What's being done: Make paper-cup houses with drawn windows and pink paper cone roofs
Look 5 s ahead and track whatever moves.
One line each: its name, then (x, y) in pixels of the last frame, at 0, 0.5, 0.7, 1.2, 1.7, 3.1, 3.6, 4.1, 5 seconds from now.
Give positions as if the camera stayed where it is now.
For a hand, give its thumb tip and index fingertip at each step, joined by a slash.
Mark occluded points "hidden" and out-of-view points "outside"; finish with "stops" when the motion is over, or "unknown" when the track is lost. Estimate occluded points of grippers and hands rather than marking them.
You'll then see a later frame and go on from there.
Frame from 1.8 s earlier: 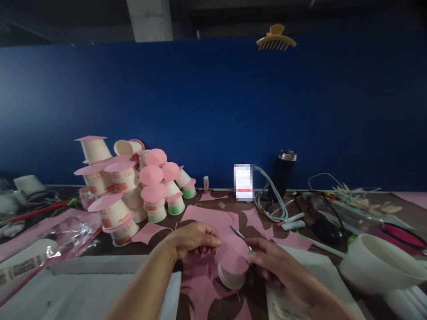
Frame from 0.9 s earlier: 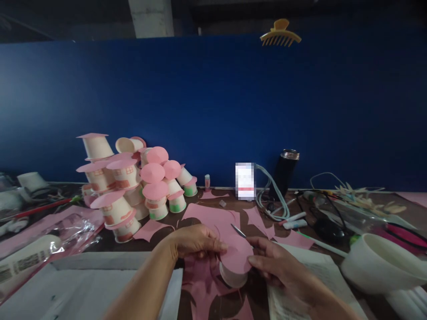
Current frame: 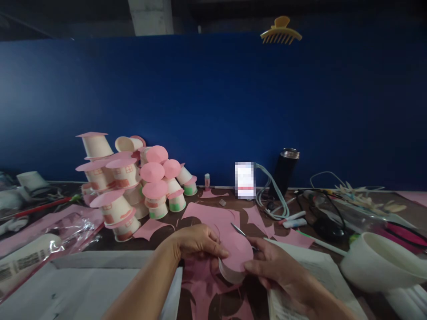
left hand: (230, 256)/(214, 256) (230, 254)/(217, 256) (230, 253)/(215, 255) (230, 241)/(213, 248) (225, 229)/(220, 237) (216, 244)/(224, 252) (218, 259)/(220, 263) (231, 289)/(225, 284) (216, 266)/(221, 258)
right hand: (244, 263)/(238, 242) (245, 259)/(239, 243) (244, 252)/(239, 243) (244, 240)/(240, 245) (250, 236)/(247, 230) (242, 260)/(240, 238) (246, 269)/(244, 249) (242, 285)/(239, 269) (254, 268)/(247, 238)

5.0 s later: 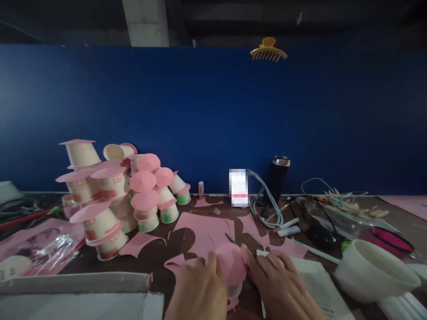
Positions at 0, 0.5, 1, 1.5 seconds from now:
left hand: (210, 285)/(215, 274) (208, 269)/(220, 245) (208, 279)/(218, 245) (213, 290)/(220, 248)
right hand: (250, 284)/(242, 250) (239, 286)/(239, 247) (227, 300)/(231, 241) (227, 299)/(228, 243)

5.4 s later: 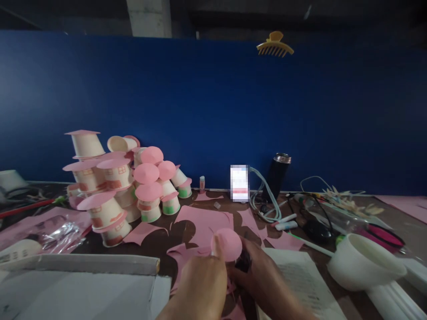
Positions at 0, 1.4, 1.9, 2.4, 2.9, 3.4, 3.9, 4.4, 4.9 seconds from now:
pink paper cone roof: (227, 244) (241, 216) (243, 215) (240, 221) (226, 245) stops
white paper cup with red drawn windows: (230, 265) (250, 238) (246, 237) (240, 245) (227, 264) (225, 267) stops
black scissors: hidden hidden (244, 274) (244, 274) (244, 274) (244, 274) (244, 260) (251, 253) (246, 236)
left hand: (219, 267)/(221, 247) (217, 219)/(223, 216) (214, 220)/(218, 215) (217, 227)/(227, 212) (202, 219)/(211, 208) (221, 221)/(220, 223) (220, 224)/(221, 223) (218, 222)/(218, 222) (225, 226)/(221, 224)
right hand: (232, 267)/(233, 240) (258, 229)/(240, 239) (256, 230)/(251, 248) (246, 244)/(237, 244) (233, 266)/(231, 244) (236, 263)/(249, 224) (235, 285)/(243, 230) (272, 283)/(250, 234) (252, 272)/(231, 229)

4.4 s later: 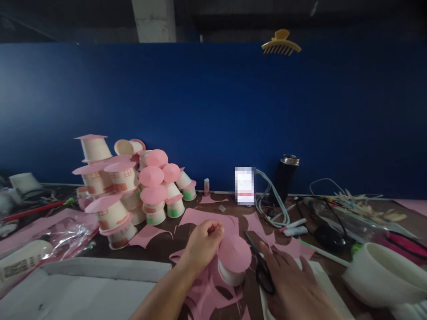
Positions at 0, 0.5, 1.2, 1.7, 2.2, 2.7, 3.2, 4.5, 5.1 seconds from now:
black scissors: (258, 260) (251, 249) stops
left hand: (223, 227)/(223, 226) (230, 232)/(226, 229) (228, 234)/(224, 224) (227, 235)/(224, 226) (231, 237)/(225, 231) (229, 242)/(225, 231) (229, 243)/(223, 231) (236, 269)/(220, 228) (237, 270)/(223, 231)
right hand: (282, 294)/(256, 240) (260, 282)/(236, 235) (257, 275)/(241, 229) (256, 280)/(240, 233) (256, 280)/(239, 234) (256, 285)/(240, 239) (254, 281)/(246, 238) (256, 280)/(257, 238) (251, 289)/(247, 243)

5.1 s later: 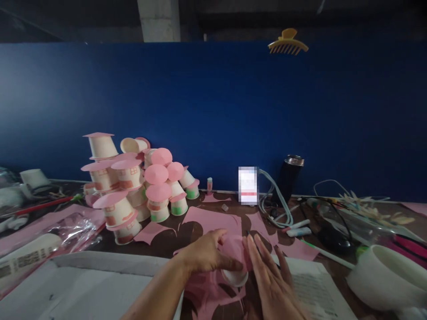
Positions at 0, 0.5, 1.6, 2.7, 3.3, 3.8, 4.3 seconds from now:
pink paper cone roof: (236, 253) (237, 254) (238, 255) (238, 254) (233, 226) (222, 216) (212, 209)
white paper cup with red drawn windows: (235, 276) (236, 277) (234, 276) (234, 276) (222, 234) (217, 208) (203, 216)
left hand: (240, 268)/(226, 229) (240, 268)/(227, 230) (231, 230)/(224, 224) (232, 246)/(224, 221) (232, 242)/(229, 212) (210, 226)/(215, 204) (202, 219)/(202, 198)
right hand: (254, 287)/(251, 242) (263, 280)/(249, 233) (249, 258)/(260, 231) (261, 244)/(263, 226) (274, 239)/(275, 222) (263, 245)/(262, 229) (254, 253)/(255, 234)

